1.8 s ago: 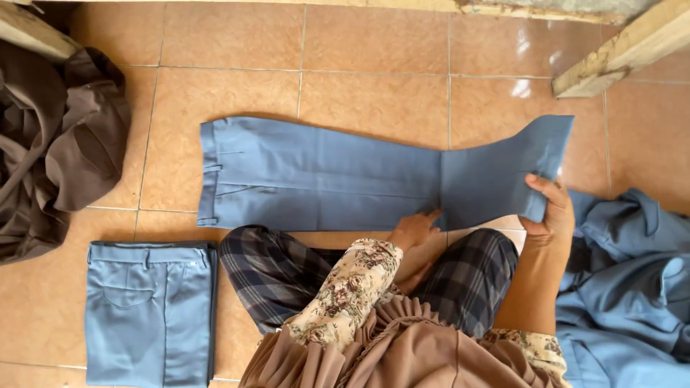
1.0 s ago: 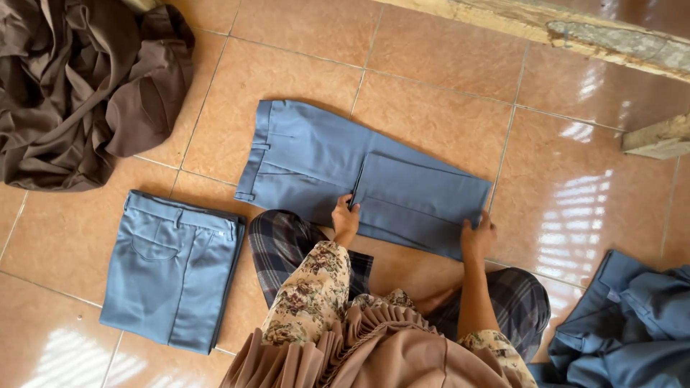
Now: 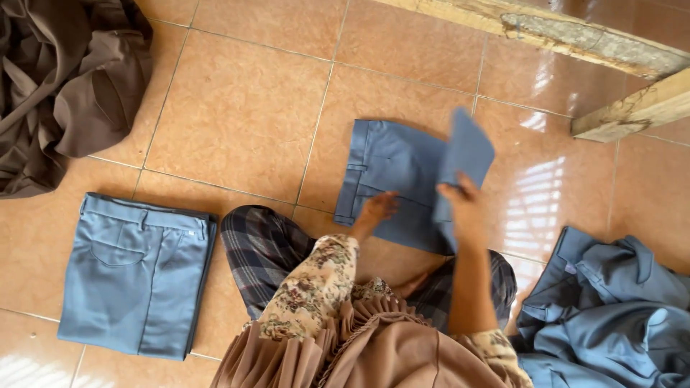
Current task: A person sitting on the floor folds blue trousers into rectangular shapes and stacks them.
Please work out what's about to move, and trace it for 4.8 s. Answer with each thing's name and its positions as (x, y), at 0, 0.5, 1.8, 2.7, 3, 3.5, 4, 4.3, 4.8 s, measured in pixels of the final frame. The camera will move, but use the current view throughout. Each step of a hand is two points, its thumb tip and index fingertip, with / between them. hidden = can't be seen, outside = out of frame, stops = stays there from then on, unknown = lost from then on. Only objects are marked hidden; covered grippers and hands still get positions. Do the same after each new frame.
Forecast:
blue trousers: (415, 185) (411, 186) (397, 192) (387, 197) (331, 175) (180, 274) (191, 271) (175, 280) (165, 273)
left hand: (387, 192)/(396, 195) (359, 204)/(342, 187) (385, 218)/(365, 206) (358, 238)/(345, 225) (258, 228)/(250, 213) (161, 365)/(149, 363) (166, 353)/(154, 359) (116, 380)/outside (156, 270)/(121, 264)
right hand: (436, 185)/(456, 174) (395, 241)/(418, 213) (405, 244)/(406, 244) (440, 201)/(446, 206) (362, 159)/(370, 147) (195, 267)/(197, 227) (204, 270)/(208, 236) (194, 262)/(190, 237) (176, 261)/(160, 238)

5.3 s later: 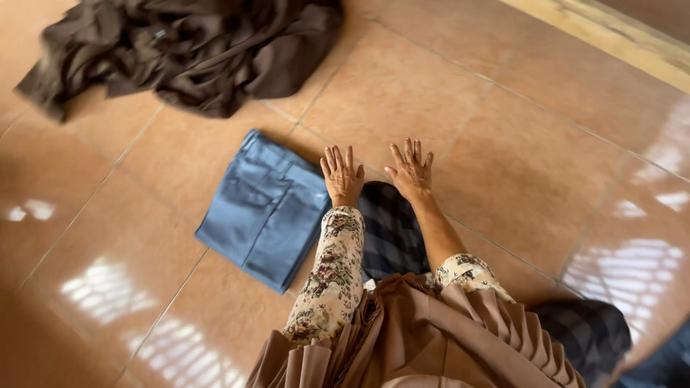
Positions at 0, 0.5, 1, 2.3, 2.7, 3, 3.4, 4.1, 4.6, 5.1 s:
left hand: (362, 167)/(348, 146) (512, 202)/(513, 176) outside outside (550, 311)/(547, 320) (579, 280)/(576, 268) (662, 346)/(634, 323) (558, 295)/(545, 289) (575, 280)/(562, 277) (611, 274)/(595, 252)
right hand: (386, 168)/(393, 146) (532, 215)/(554, 203) outside outside outside outside outside (623, 304)/(634, 300) (673, 316)/(689, 326) (613, 307)/(610, 295)

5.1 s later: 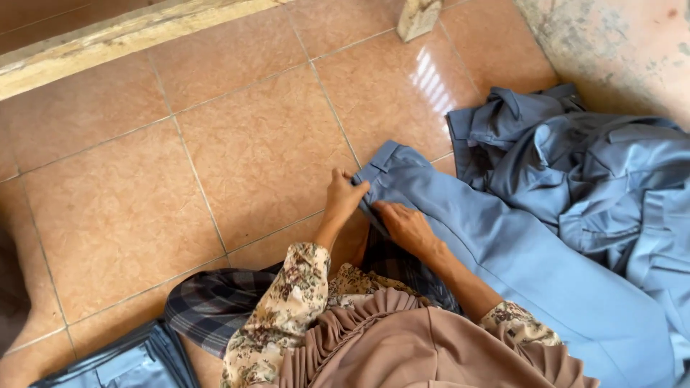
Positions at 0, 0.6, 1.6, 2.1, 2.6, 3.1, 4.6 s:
blue trousers: (523, 264) (549, 246) (430, 152) (348, 176) (267, 205) (252, 205) (242, 229)
left hand: (371, 181)/(351, 176) (453, 83)/(456, 77) (251, 128)/(251, 121) (191, 258)/(196, 249) (218, 268)/(204, 238) (173, 249)/(174, 264) (276, 256)/(272, 242)
right hand: (385, 211)/(376, 206) (532, 232)/(531, 236) (437, 165)/(441, 160) (339, 202)/(339, 202) (242, 242)/(248, 242) (340, 211)/(341, 212) (363, 186)/(373, 180)

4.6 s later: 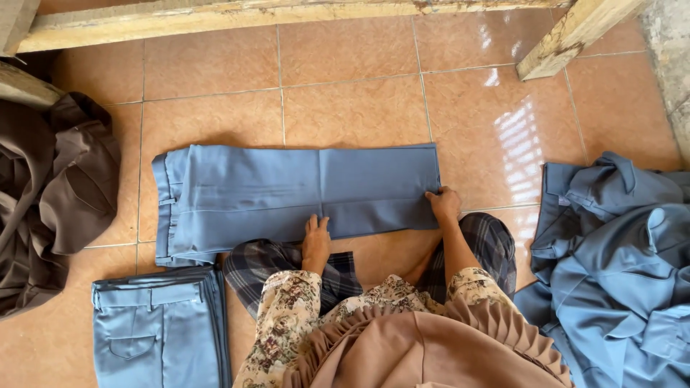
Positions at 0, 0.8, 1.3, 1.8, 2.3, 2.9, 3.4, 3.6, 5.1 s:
blue trousers: (302, 196) (286, 196) (328, 187) (309, 184) (310, 190) (360, 170) (357, 168) (344, 173) (334, 184)
left hand: (326, 232)/(326, 217) (319, 230)/(321, 222) (409, 218)/(412, 206) (342, 184)/(356, 185) (334, 213)/(324, 204) (392, 208)/(386, 190) (318, 196)/(310, 192) (310, 206)/(306, 205) (375, 193)/(359, 170)
right hand: (427, 192)/(438, 190) (428, 189)/(438, 184) (538, 139)/(547, 123) (386, 159)/(391, 140) (440, 186)/(455, 176) (468, 136)/(479, 121) (337, 188)/(337, 169) (357, 203)/(363, 181) (371, 233)/(367, 235)

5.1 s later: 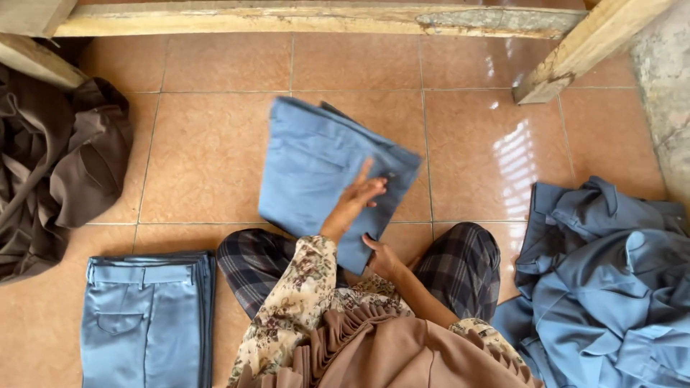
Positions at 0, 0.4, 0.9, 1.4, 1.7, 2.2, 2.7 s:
blue trousers: (336, 178) (362, 192) (354, 195) (314, 196) (168, 240) (151, 345) (154, 344)
left hand: (375, 185)/(362, 165) (345, 244)/(337, 257) (341, 236)/(329, 231) (266, 233)/(263, 218) (125, 322)/(111, 311) outside outside
right hand: (365, 231)/(361, 235) (379, 232)/(373, 238) (415, 200)/(411, 207) (375, 158)/(373, 156) (232, 170)/(228, 158) (210, 290)/(209, 266) (214, 288)/(211, 256)

